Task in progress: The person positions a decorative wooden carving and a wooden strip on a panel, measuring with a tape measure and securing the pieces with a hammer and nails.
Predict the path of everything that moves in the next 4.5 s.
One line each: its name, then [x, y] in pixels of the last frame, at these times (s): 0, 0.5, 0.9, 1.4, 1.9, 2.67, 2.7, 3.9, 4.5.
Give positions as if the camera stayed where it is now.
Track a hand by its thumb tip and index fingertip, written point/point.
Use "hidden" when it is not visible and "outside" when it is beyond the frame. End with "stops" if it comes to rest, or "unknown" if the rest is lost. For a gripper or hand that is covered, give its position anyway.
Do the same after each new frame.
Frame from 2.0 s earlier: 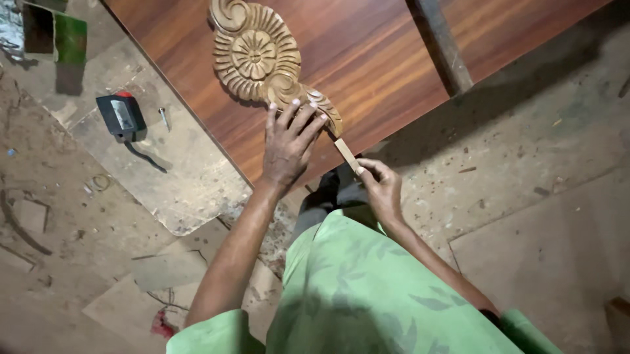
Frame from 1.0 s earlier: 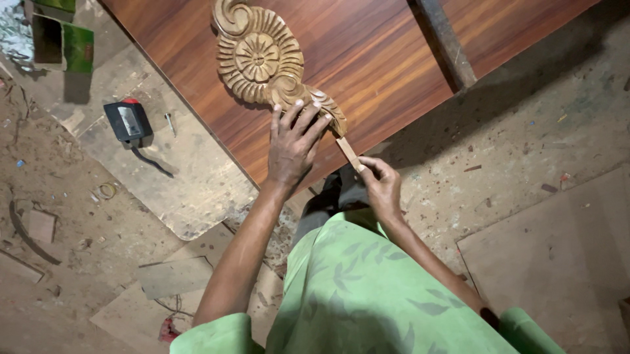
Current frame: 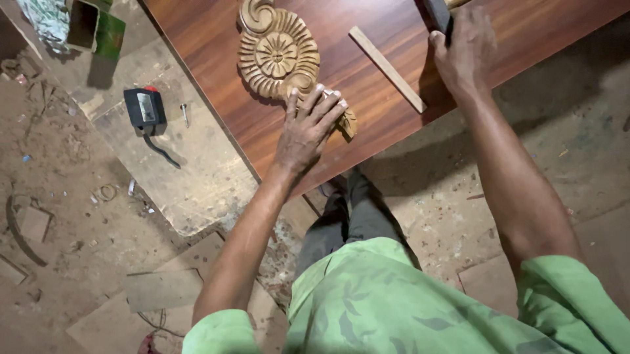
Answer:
thin flat wooden strip: [388, 69] [388, 69] [388, 69] [388, 69] [388, 69] [388, 69] [388, 69] [302, 184] [305, 170]
hammer with wooden handle: [443, 22] [441, 74] [406, 163] [445, 173] [395, 160] [415, 115] [419, 102] [437, 62] [437, 62]
left hand: [334, 125]/[344, 102] [332, 120]/[343, 102] [329, 115]/[341, 98] [331, 113]/[344, 97] [333, 113]/[341, 95] [330, 112]/[334, 85] [331, 113]/[335, 86] [283, 200]/[285, 192] [276, 188]/[263, 186]
right hand: [439, 37]/[459, 14] [438, 130]/[452, 96] [418, 189]/[419, 161] [432, 186]/[430, 180] [416, 192]/[408, 155] [429, 150]/[423, 111] [432, 137]/[429, 98] [317, 191]/[310, 172] [330, 171]/[313, 157]

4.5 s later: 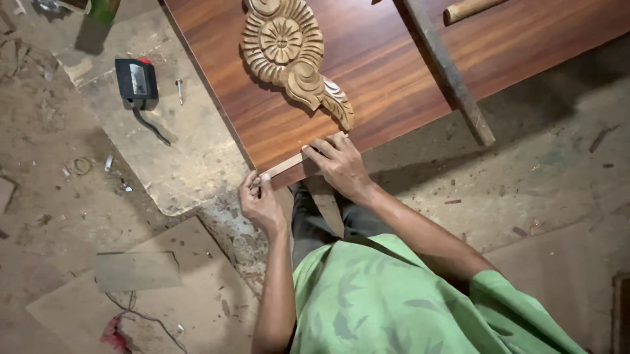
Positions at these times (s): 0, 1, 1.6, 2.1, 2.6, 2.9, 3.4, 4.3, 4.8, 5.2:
thin flat wooden strip: [297, 159] [299, 154] [300, 152] [299, 153] [297, 151] [291, 156] outside outside outside outside
hammer with wooden handle: [440, 57] [435, 55] [393, 153] [400, 147] [422, 72] [427, 71] [427, 71] [427, 71] [363, 17] [353, 12]
left hand: [266, 176]/[252, 172] [267, 170]/[245, 169] [266, 169]/[246, 167] [266, 169]/[249, 165] [265, 167]/[247, 164] [271, 171]/[253, 166] outside outside outside outside
right hand: [322, 163]/[306, 147] [417, 67]/[443, 38] [393, 150]/[393, 122] [398, 150]/[400, 126] [413, 68]/[425, 44] [312, 160]/[295, 139] outside [358, 24]/outside outside outside

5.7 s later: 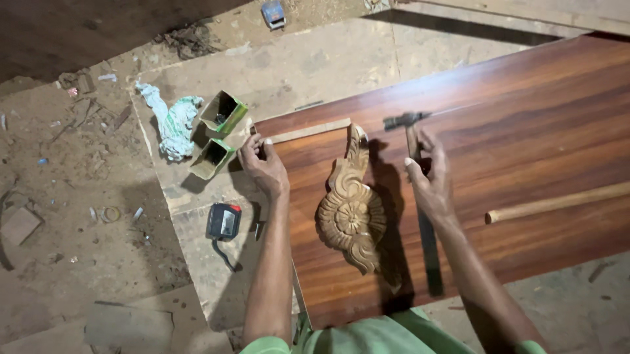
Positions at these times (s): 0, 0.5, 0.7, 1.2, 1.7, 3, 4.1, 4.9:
hammer with wooden handle: [421, 192] [427, 185] [425, 185] [426, 181] [426, 181] [417, 181] [433, 182] [456, 186]
left hand: [267, 142]/[259, 136] [267, 141]/[258, 133] [268, 140]/[256, 131] [271, 139]/[234, 131] [268, 137]/[239, 126] [346, 151]/[341, 148] [299, 143]/[289, 139] [272, 140]/[254, 135]
right hand: [409, 162]/[423, 135] [416, 158]/[427, 140] [410, 161]/[423, 139] [373, 170]/[357, 153] [372, 177]/[356, 156] [423, 201]/[425, 172] [438, 201]/[436, 188] [452, 202]/[455, 179]

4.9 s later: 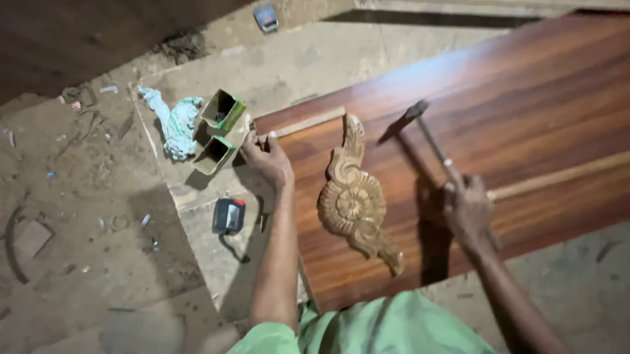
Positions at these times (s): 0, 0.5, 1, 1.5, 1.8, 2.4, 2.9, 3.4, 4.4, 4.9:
thin flat wooden strip: [302, 125] [297, 130] [298, 129] [292, 134] [321, 272] [341, 282] [344, 272] stops
hammer with wooden handle: [451, 170] [449, 171] [449, 171] [449, 171] [449, 171] [449, 171] [449, 171] [447, 202] [433, 292] [455, 217]
left hand: [270, 136]/[253, 133] [270, 137]/[253, 134] [273, 139]/[256, 134] [265, 144]/[246, 141] [290, 271]/[272, 267] [311, 281]/[295, 279] [311, 279]/[295, 276] [312, 279]/[297, 276] [312, 278]/[300, 275] [319, 282]/[309, 274]
right hand: [448, 185]/[449, 162] [314, 146]/[308, 119] [320, 146]/[308, 121] [313, 145]/[302, 123] [341, 280]/[329, 262] [360, 291]/[349, 278] [415, 237]/[417, 228] [456, 244]/[451, 236] [431, 293]/[431, 270] [445, 220]/[453, 201]

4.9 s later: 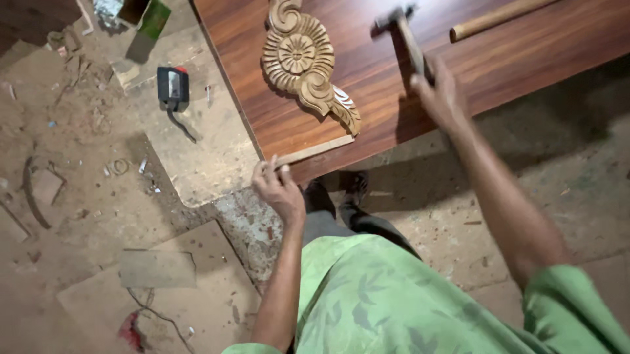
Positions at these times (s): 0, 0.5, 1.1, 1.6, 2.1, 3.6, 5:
thin flat wooden strip: [310, 151] [318, 164] [366, 172] [364, 178] [431, 119] [363, 186] outside
floral wooden carving: [297, 53] [297, 53] [297, 53] [298, 64] [310, 74] [298, 65] [303, 61]
left hand: [284, 167]/[272, 157] [298, 175]/[294, 170] [281, 83]/[277, 64] [272, 75]/[255, 47] [286, 90]/[267, 61] [277, 79]/[262, 54] [300, 108]/[284, 84]
right hand: [413, 77]/[422, 53] [339, 182]/[343, 171] [371, 173]/[367, 174] [367, 175]/[366, 177] [430, 110]/[431, 112] [365, 182]/[365, 181] outside

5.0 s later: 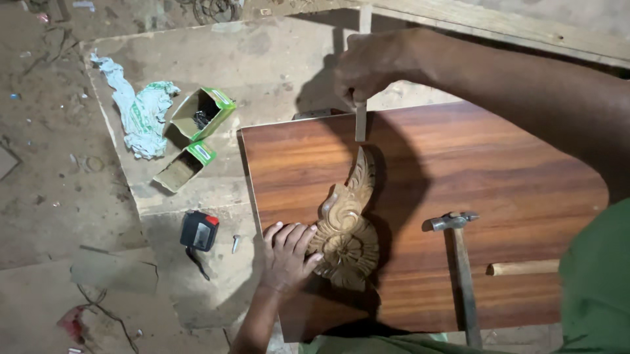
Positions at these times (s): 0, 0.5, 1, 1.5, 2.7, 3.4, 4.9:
thin flat wooden strip: [362, 74] [358, 79] [315, 157] hidden [204, 284] stops
hammer with wooden handle: [464, 285] [464, 285] [464, 285] [464, 285] [460, 253] [453, 247] [449, 296]
black and red tape measure: [199, 231] [199, 231] [199, 231] [191, 233] [186, 198] [179, 193] [181, 274]
left hand: [321, 255]/[312, 228] [322, 252]/[313, 225] [317, 235]/[305, 214] [214, 282]/[187, 269] [299, 247]/[288, 228] [187, 207]/[158, 192] [186, 281]/[201, 255]
right hand: [360, 103]/[359, 104] [355, 105]/[357, 107] [327, 164]/[317, 150] [209, 239]/[196, 206] [450, 251]/[470, 250] [440, 250]/[463, 240] [317, 288]/[330, 276]

